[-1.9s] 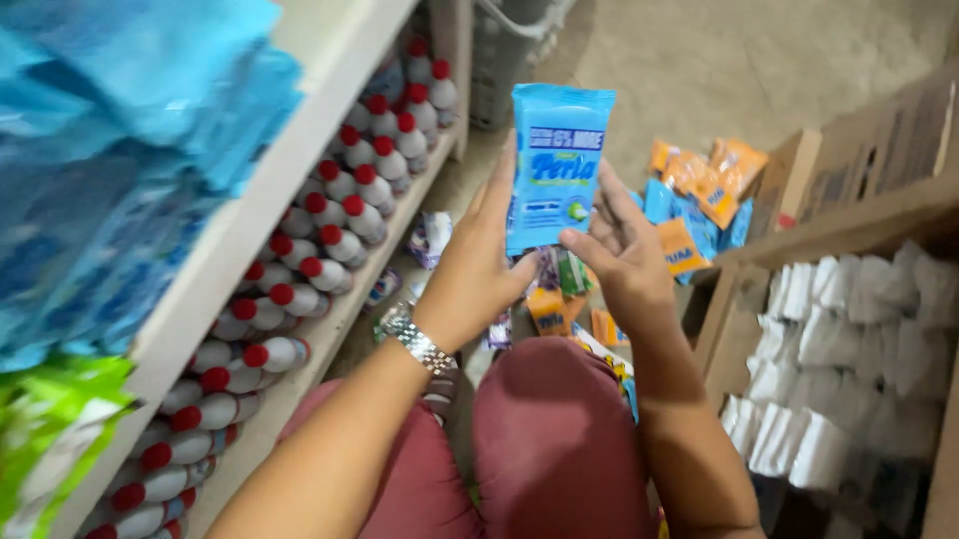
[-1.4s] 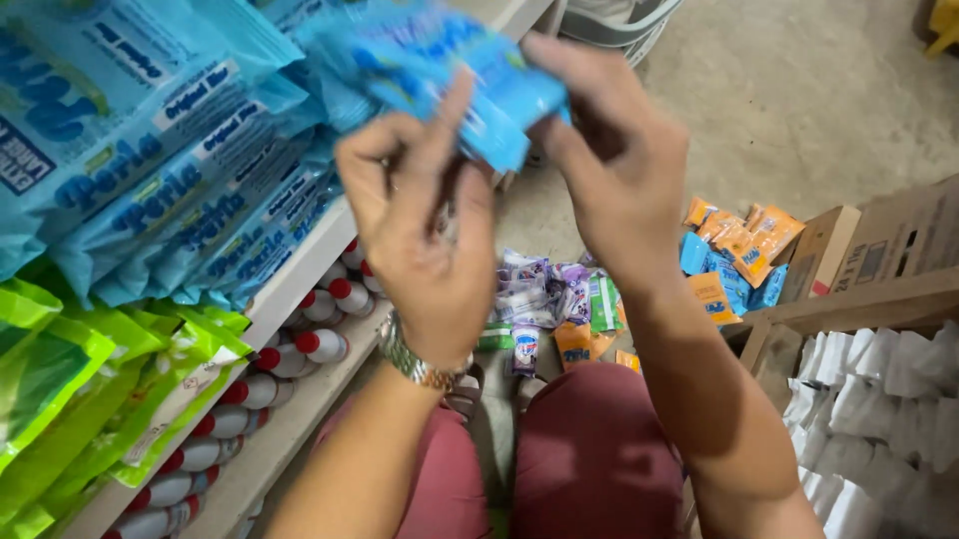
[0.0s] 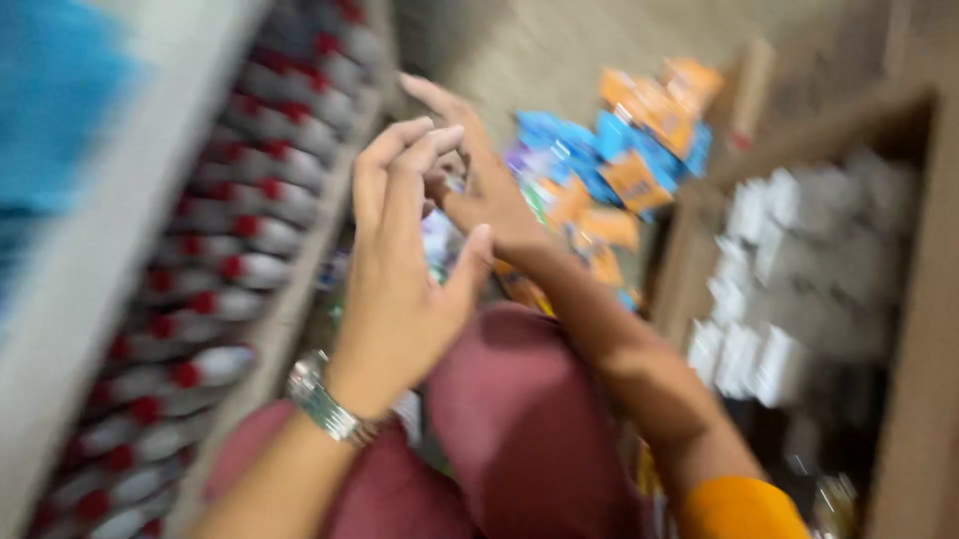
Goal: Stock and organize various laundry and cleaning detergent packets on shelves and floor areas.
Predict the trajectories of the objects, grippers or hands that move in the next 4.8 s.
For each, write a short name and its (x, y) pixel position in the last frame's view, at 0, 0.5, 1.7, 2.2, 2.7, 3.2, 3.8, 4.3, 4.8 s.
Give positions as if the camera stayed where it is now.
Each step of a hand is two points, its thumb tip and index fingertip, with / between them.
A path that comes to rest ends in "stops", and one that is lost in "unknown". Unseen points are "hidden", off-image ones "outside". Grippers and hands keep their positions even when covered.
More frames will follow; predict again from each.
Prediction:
blue Perla soap packet: hidden (643, 302) (550, 208) (421, 114) outside hidden hidden hidden hidden
left hand: (483, 233)/(445, 143) (560, 236)/(562, 192) (533, 216)/(510, 201) (368, 223)/(253, 95) unknown
right hand: (424, 185)/(415, 90) (617, 306)/(652, 308) (600, 208)/(550, 190) (450, 197)/(436, 109) unknown

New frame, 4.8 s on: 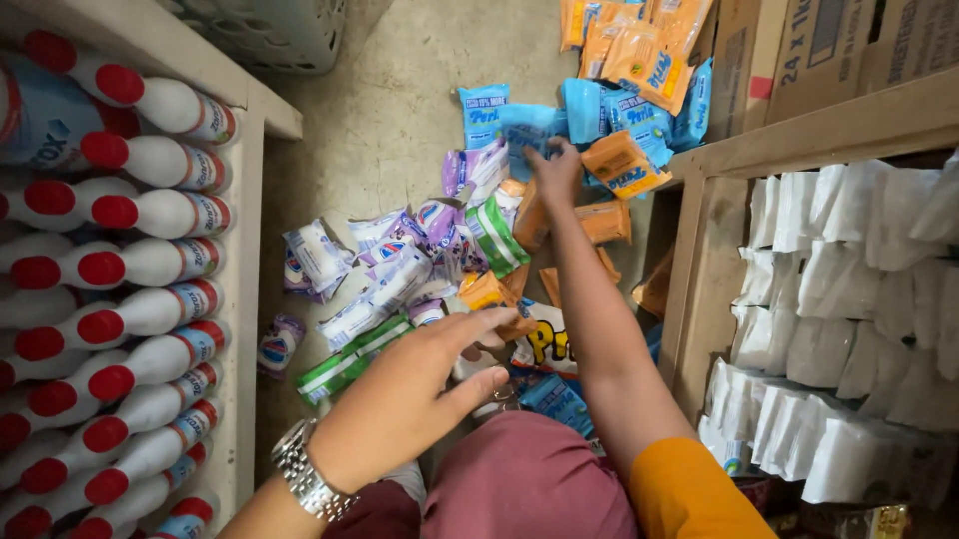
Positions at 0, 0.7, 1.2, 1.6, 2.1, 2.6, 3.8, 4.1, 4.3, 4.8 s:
blue Perla soap packet: (529, 135) (536, 453) (586, 504) (463, 490) outside outside outside outside outside outside
bunch of large blue Perla soap packets: (557, 404) (557, 404) (557, 404) (561, 409) (577, 416) (541, 348) outside (262, 475) (291, 415) (278, 470)
left hand: (504, 378)/(515, 310) (454, 335)/(437, 312) (462, 386)/(456, 359) (376, 382)/(397, 362) (348, 409)/(382, 383) (272, 434)/(297, 403) (114, 493)/(230, 407) (146, 482)/(252, 413) (184, 408)/(287, 384) outside/(178, 449)
right hand: (526, 150)/(549, 145) (520, 337)/(516, 295) (546, 381)/(529, 335) (563, 412)/(550, 391) (579, 417)/(563, 383) (550, 340)/(534, 306) outside (202, 474)/(163, 369) (231, 429)/(236, 291) (220, 480)/(255, 344)

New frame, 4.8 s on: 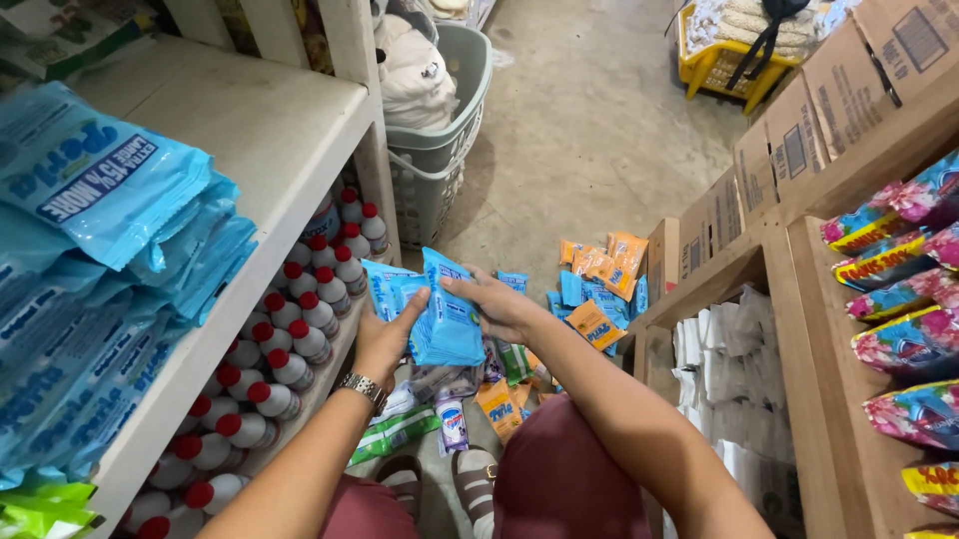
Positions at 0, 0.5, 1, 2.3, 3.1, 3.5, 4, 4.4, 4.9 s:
blue Perla soap packet: (390, 293) (394, 293) (413, 287) (399, 293) (386, 284) (438, 298) (409, 278) (372, 271) (371, 258)
bunch of large blue Perla soap packets: (447, 310) (491, 319) (482, 275) (455, 286) (437, 269) (354, 190) (86, 199) (31, 224) (64, 234)
left hand: (423, 292)/(416, 291) (402, 288)/(399, 279) (405, 276)/(424, 272) (427, 279)/(431, 286) (425, 280)/(426, 272) (411, 277)/(410, 251) (425, 289)/(406, 258) (431, 297)/(419, 270) (382, 293)/(327, 239)
right hand: (446, 282)/(445, 271) (480, 295)/(479, 289) (487, 259)/(480, 249) (457, 269)/(447, 262) (444, 283)/(437, 254) (337, 208)/(300, 179) outside outside (336, 179)/(332, 132)

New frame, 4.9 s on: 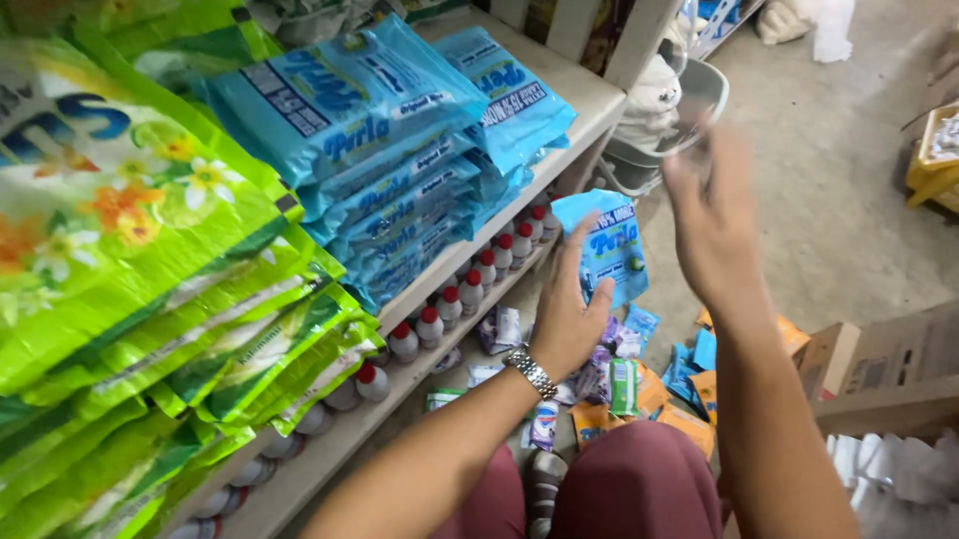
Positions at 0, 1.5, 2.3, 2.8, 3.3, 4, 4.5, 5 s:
blue Perla soap packet: (604, 247) (506, 52) stops
blue Perla soap packet: hidden hidden (738, 382) (720, 388) (695, 342) (692, 344) (676, 338) (666, 337)
blue Perla soap packet: hidden hidden hidden hidden (784, 358) (716, 394) (716, 391) (724, 389)
left hand: (609, 281)/(590, 215) (616, 307)/(602, 264) (660, 364)/(663, 349) (670, 365)/(668, 353) (686, 363)/(660, 332) (681, 352)/(669, 334) (664, 349)/(655, 328) (655, 351)/(647, 323)

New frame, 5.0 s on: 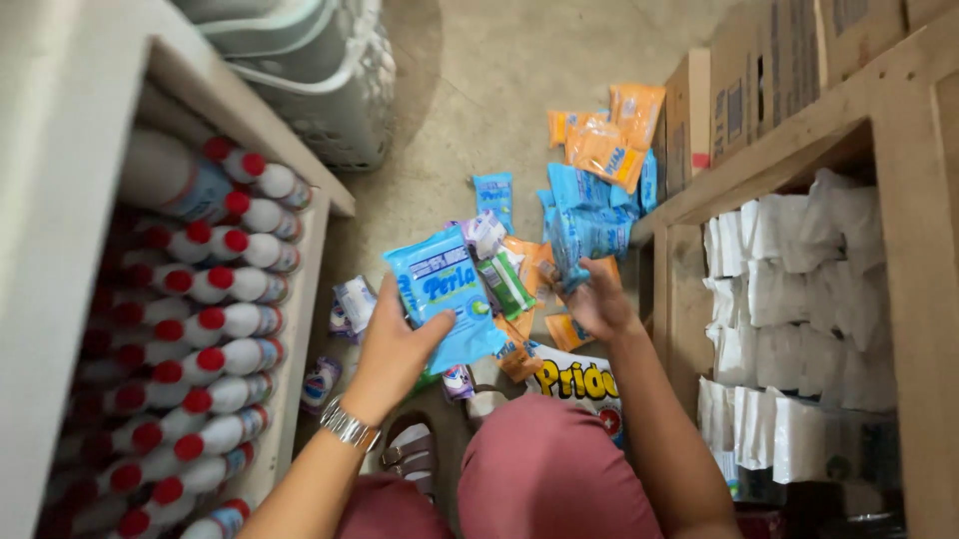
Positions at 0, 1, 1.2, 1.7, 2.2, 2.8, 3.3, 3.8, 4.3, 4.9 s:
blue Perla soap packet: (445, 296) (49, 293) (46, 310) (183, 307) (260, 307) (232, 286) (211, 261) (222, 277) (207, 290) (170, 276)
blue Perla soap packet: (589, 243) (95, 295) (72, 307) (190, 309) (284, 310) (224, 271) (195, 247) (205, 269) (194, 278) (156, 258)
left hand: (450, 313)/(427, 269) (66, 297)/(78, 218) (67, 295)/(95, 224) (112, 272)/(163, 213) (299, 347)/(229, 243) (177, 296)/(188, 251) (167, 266)/(136, 229) (105, 269)/(149, 252) (70, 283)/(134, 272) (139, 290)/(57, 238)
right hand: (586, 259)/(562, 252) (152, 370)/(131, 185) (137, 396)/(62, 220) (148, 296)/(127, 173) (252, 214)/(264, 206) (279, 156)/(305, 166) (275, 159)/(275, 169) (247, 171)/(287, 188) (252, 168)/(297, 188) (245, 164)/(242, 165)

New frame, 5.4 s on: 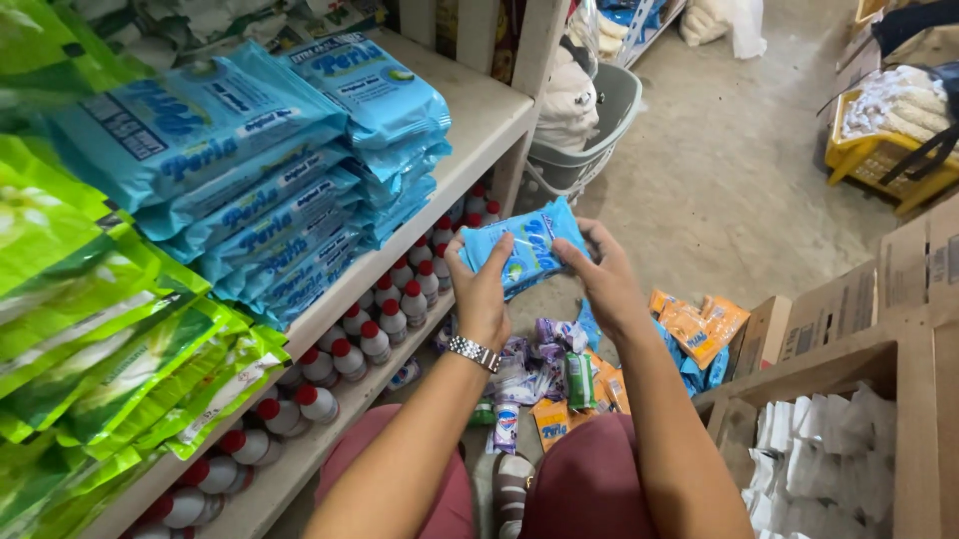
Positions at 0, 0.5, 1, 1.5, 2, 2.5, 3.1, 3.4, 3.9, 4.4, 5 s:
blue Perla soap packet: (523, 252) (502, 232) (463, 157) (260, 102) (196, 92) (220, 126) (210, 127) (210, 137) hidden hidden hidden
blue Perla soap packet: (521, 241) (502, 222) (497, 147) (265, 75) (176, 55) (189, 75) (178, 76) (178, 82) hidden hidden hidden
left hand: (510, 239)/(475, 230) (491, 238)/(445, 217) (474, 258)/(450, 201) (299, 174)/(113, 5) (108, 105)/(133, 105) (130, 170)/(129, 111) (91, 173)/(129, 110) (92, 173)/(129, 120) (459, 303)/(473, 250) (594, 397)/(598, 384) (590, 434)/(591, 421)
right hand: (559, 243)/(560, 224) (532, 247)/(521, 221) (541, 126)/(500, 115) (312, 8)/outside (241, 44)/(264, 31) (234, 63)/(243, 41) (244, 71)/(240, 34) (247, 97)/(222, 49) (444, 262)/(440, 205) (592, 380)/(587, 372) (658, 393)/(663, 368)

